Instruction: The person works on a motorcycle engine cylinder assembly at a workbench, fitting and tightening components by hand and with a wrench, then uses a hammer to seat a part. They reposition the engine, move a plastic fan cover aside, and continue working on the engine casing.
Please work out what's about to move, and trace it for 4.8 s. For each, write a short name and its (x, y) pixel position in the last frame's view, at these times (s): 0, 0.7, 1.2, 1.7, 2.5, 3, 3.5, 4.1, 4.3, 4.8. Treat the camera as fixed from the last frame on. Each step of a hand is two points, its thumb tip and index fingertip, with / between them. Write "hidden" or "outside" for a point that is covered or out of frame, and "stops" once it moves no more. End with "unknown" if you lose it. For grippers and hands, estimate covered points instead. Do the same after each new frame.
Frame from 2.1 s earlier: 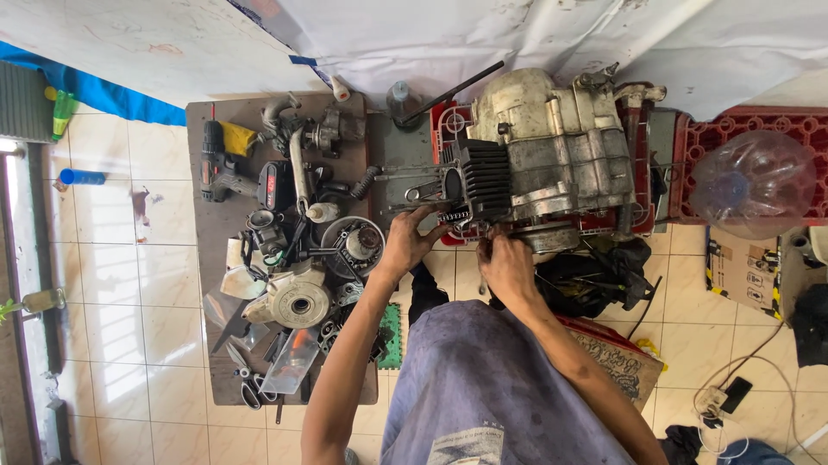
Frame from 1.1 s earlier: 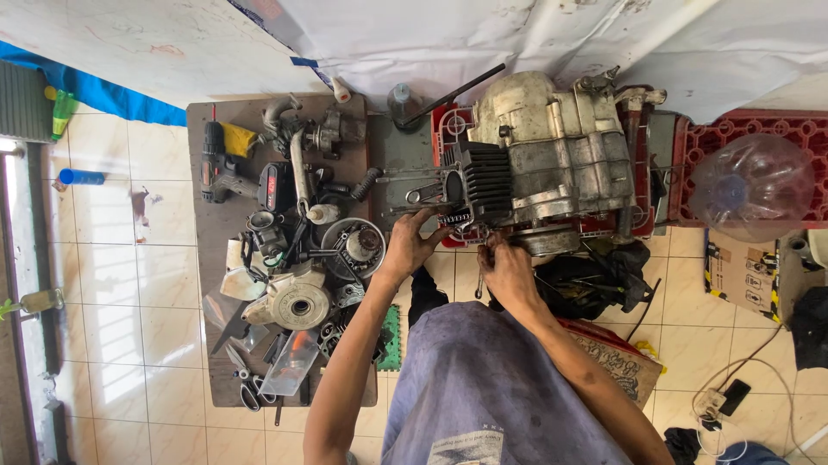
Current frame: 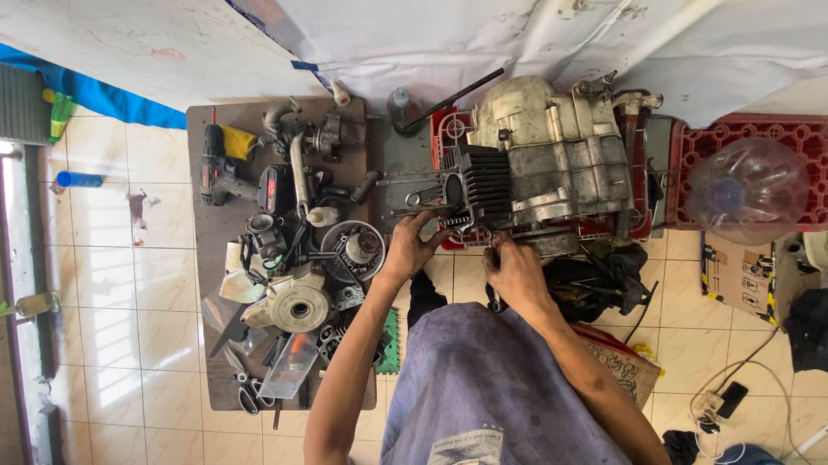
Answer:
small steel combination wrench: (494, 274) (475, 270) (511, 263) (491, 273) (499, 264) (499, 271) (479, 272) (508, 263) (518, 265) (471, 269)
right hand: (492, 260)/(495, 255) (484, 265)/(485, 257) (503, 258)/(512, 240) (488, 258)/(492, 257) (487, 251)/(494, 243) (491, 259)/(497, 257) (478, 257)/(486, 256) (496, 253)/(507, 241) (502, 255)/(507, 253) (477, 259)/(482, 259)

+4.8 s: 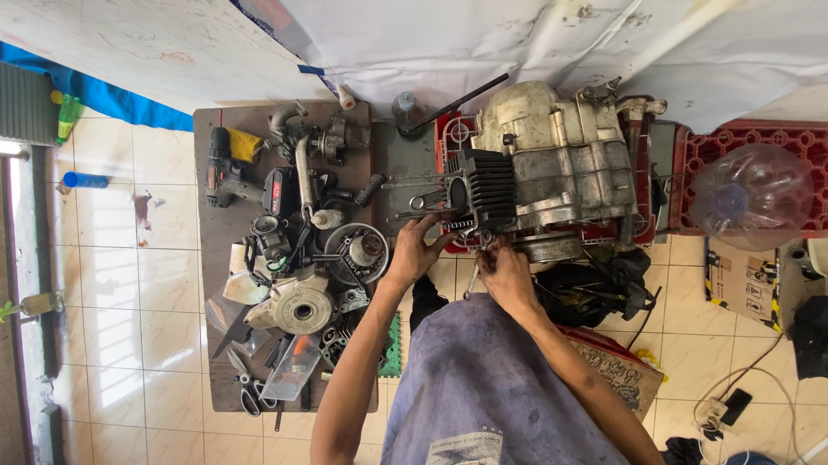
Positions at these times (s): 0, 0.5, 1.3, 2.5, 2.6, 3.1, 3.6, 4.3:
small steel combination wrench: (475, 273) (498, 269) (482, 275) (508, 271) (494, 281) (474, 260) (499, 265) (488, 273)
right hand: (480, 262)/(486, 262) (489, 257)/(500, 257) (482, 262)/(492, 265) (499, 264)/(501, 263) (490, 264)/(496, 264) (483, 265)/(489, 257) (490, 256)/(500, 258) (486, 266)/(492, 264)

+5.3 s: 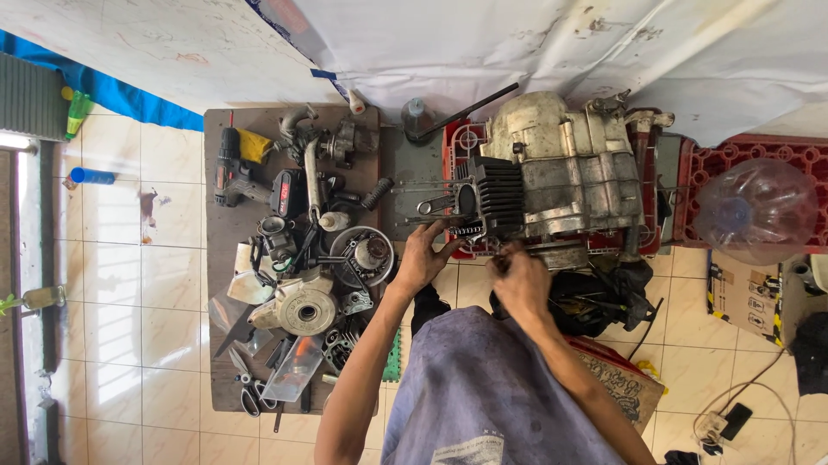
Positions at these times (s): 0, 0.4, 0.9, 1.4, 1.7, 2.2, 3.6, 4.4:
small steel combination wrench: (503, 269) (516, 260) (524, 258) (531, 257) (528, 255) (527, 255) (606, 190) (606, 190)
left hand: (461, 243)/(454, 219) (458, 241)/(445, 224) (497, 249)/(493, 243) (494, 244)/(494, 243) (494, 242)/(484, 241) (496, 243)/(493, 247) (491, 246)/(489, 242) (493, 242)/(487, 242)
right hand: (494, 264)/(502, 260) (510, 264)/(518, 259) (522, 262)/(525, 256) (528, 261)/(531, 251) (526, 263)/(531, 250) (525, 262)/(530, 251) (607, 191)/(612, 183) (605, 190)/(610, 183)

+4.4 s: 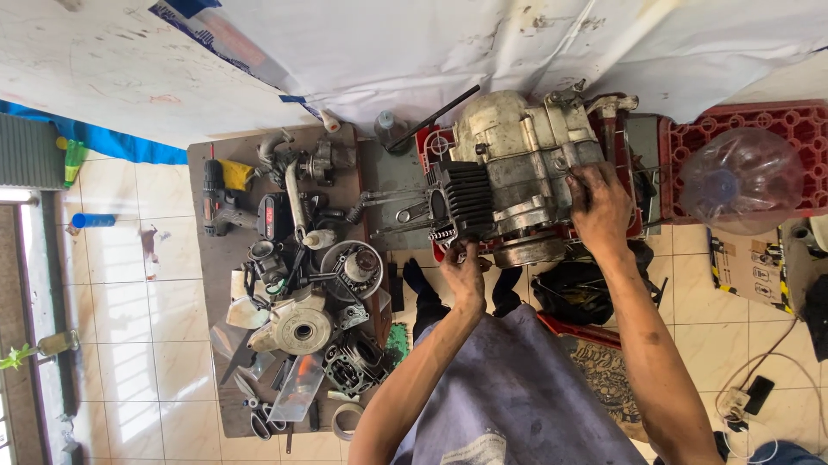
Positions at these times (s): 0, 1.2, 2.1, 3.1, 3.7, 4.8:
left hand: (473, 242)/(469, 243) (471, 245)/(468, 244) (471, 243)/(470, 240) (475, 241)/(475, 247) (473, 240)/(468, 243) (476, 243)/(452, 245)

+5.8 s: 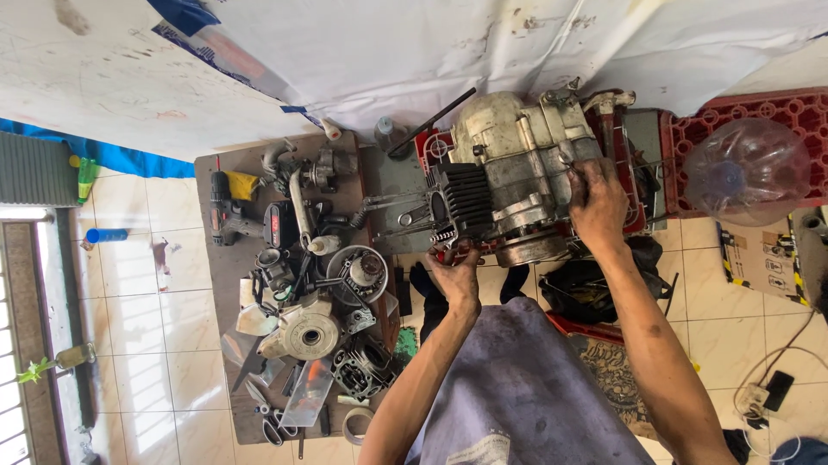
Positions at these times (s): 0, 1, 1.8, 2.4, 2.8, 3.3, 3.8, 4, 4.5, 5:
small steel combination wrench: (573, 174) (573, 173) (579, 176) (576, 172) (576, 173) (582, 183) (642, 223) (614, 238) (599, 252) (591, 255)
small engine bolt: (454, 256) (435, 263) (363, 277) hidden hidden hidden hidden hidden hidden hidden
left hand: (475, 251)/(447, 241) (448, 259)/(444, 250) (375, 279)/(367, 277) (425, 247)/(423, 236) (427, 247)/(430, 246) (427, 243)/(456, 247) (457, 257)/(440, 241) (461, 256)/(446, 242) (472, 260)/(461, 251) (459, 258)/(451, 240)
right hand: (574, 175)/(576, 167) (574, 174)/(580, 169) (578, 175)/(583, 170) (577, 174)/(580, 171) (575, 173)/(580, 170) (575, 179)/(582, 174) (635, 216)/(636, 211) (607, 231)/(608, 226) (592, 247)/(592, 243) (587, 251)/(584, 245)

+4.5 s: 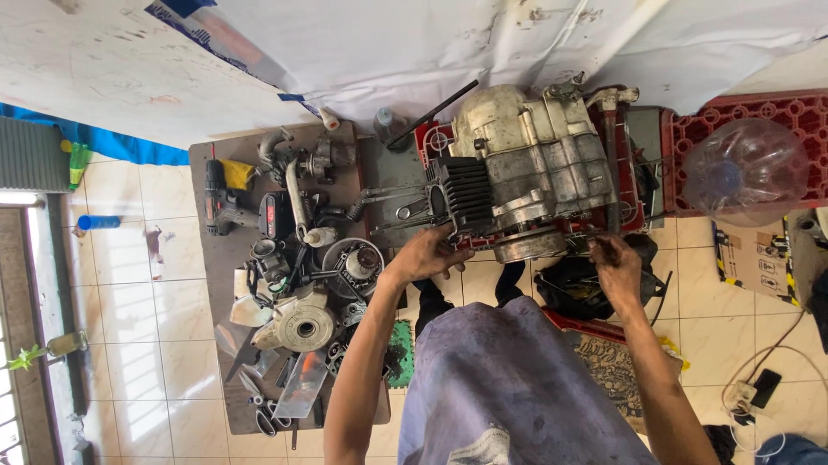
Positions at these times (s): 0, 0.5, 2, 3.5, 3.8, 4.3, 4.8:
small steel combination wrench: (598, 248) (590, 251) (548, 279) (576, 162) (560, 154) stops
right hand: (591, 243)/(591, 238) (585, 247)/(582, 241) (549, 274)/(550, 269) (576, 168)/(572, 156) (511, 267)/(509, 258) (471, 271)/(467, 235) (482, 271)/(477, 246)

